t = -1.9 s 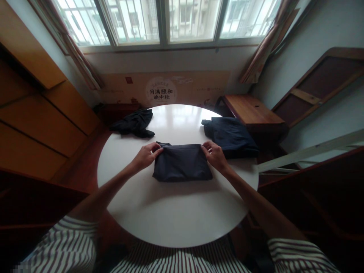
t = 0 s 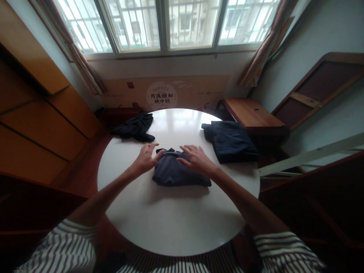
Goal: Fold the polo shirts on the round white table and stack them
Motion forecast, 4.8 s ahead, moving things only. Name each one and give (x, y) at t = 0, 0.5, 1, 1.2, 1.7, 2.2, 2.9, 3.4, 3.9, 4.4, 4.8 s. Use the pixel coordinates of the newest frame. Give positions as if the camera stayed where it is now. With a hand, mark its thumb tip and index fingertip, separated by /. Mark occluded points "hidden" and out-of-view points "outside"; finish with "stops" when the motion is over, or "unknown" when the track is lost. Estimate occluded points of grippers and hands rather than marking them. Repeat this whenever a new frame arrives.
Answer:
folded slate-gray polo shirt: (181, 168) (180, 169) (182, 163) (191, 147) (231, 140) (236, 143) (233, 137) (229, 139) (234, 138) stops
black polo shirt with white sleeve stripes: (134, 127) (134, 127) (134, 127) (134, 127) (134, 127) (134, 127) (134, 127) (134, 127) (134, 127) (156, 145) (171, 159)
left hand: (163, 151)/(160, 145) (164, 189)/(168, 170) (162, 166)/(167, 155) (183, 127)/(185, 115) (230, 118)/(234, 115) (235, 143)/(227, 132) (231, 158)/(233, 150) (237, 173)/(237, 161) (199, 147)/(197, 144) unknown
right hand: (177, 159)/(179, 147) (192, 176)/(194, 155) (191, 178)/(180, 166) (206, 156)/(200, 143) (234, 141)/(237, 138) (225, 125)/(231, 126) (215, 123)/(215, 122) (220, 118)/(220, 119) (193, 139)/(195, 144) (187, 154)/(183, 149) (185, 160)/(180, 149)

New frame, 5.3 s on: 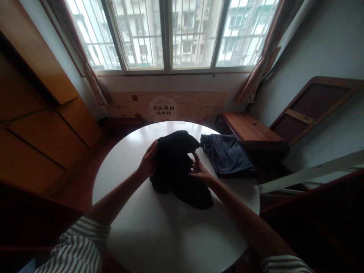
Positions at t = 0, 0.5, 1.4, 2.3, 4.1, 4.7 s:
black polo shirt with white sleeve stripes: (176, 165) (164, 175) (177, 195) (164, 175) (164, 183) (165, 170)
left hand: (157, 142)/(163, 142) (155, 163)/(158, 160) (148, 174)/(145, 158) (134, 140)/(137, 132) (156, 155)/(155, 149) (161, 157)/(160, 153)
right hand: (185, 174)/(188, 149) (184, 164)/(184, 164) (187, 164)/(181, 162) (200, 131)/(195, 129) (172, 184)/(170, 171) (164, 204)/(164, 191)

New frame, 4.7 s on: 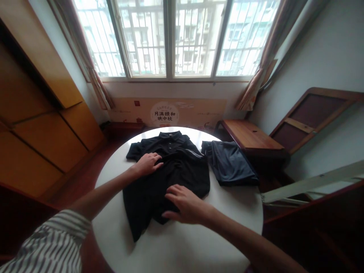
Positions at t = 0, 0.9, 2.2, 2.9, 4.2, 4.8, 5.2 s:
black polo shirt with white sleeve stripes: (167, 176) (171, 192) (164, 193) (164, 192) (169, 186) (161, 189) (164, 185)
left hand: (163, 162)/(162, 158) (156, 160)/(153, 155) (151, 162)/(151, 153) (150, 162)/(150, 153) (165, 143)/(162, 140) (166, 154)/(167, 151) (138, 249)/(154, 227)
right hand: (166, 211)/(166, 198) (183, 195)/(178, 183) (183, 158)/(182, 149) (170, 176)/(170, 165) (169, 234)/(164, 204) (209, 248)/(192, 235) (205, 234)/(195, 226)

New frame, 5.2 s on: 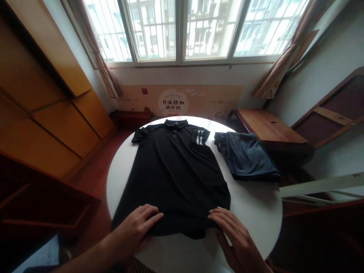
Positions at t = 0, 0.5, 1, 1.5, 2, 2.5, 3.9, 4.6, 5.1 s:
black polo shirt with white sleeve stripes: (173, 176) (174, 177) (176, 183) (180, 183) (181, 171) (181, 171) (179, 170) (180, 174) (179, 175)
left hand: (150, 234)/(165, 216) (98, 213)/(112, 203) (111, 221)/(118, 213) (177, 145)/(171, 137) unknown
right hand: (219, 228)/(209, 219) (241, 209)/(232, 211) (250, 233)/(237, 237) (182, 158)/(181, 149) (184, 145)/(183, 139) unknown

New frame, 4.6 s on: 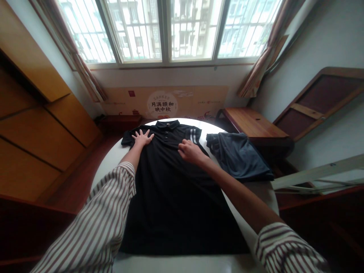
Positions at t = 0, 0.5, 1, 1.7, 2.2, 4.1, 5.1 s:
right hand: (177, 153)/(178, 152) (190, 136)/(191, 129) (198, 233)/(194, 217) (241, 225)/(226, 213) (252, 243)/(230, 232) (192, 127)/(198, 123) (196, 131)/(195, 126)

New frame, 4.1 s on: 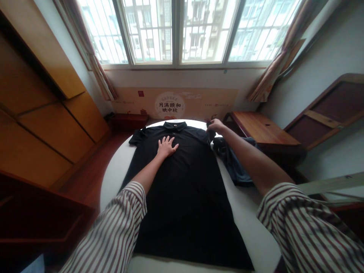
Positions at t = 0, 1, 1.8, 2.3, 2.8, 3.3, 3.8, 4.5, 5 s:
black polo shirt with white sleeve stripes: (179, 188) (178, 185) (173, 183) (173, 183) (173, 182) (174, 179) (177, 182) (175, 185) (174, 188)
right hand: (200, 129)/(206, 126) (203, 133)/(202, 128) (165, 238)/(154, 213) unknown

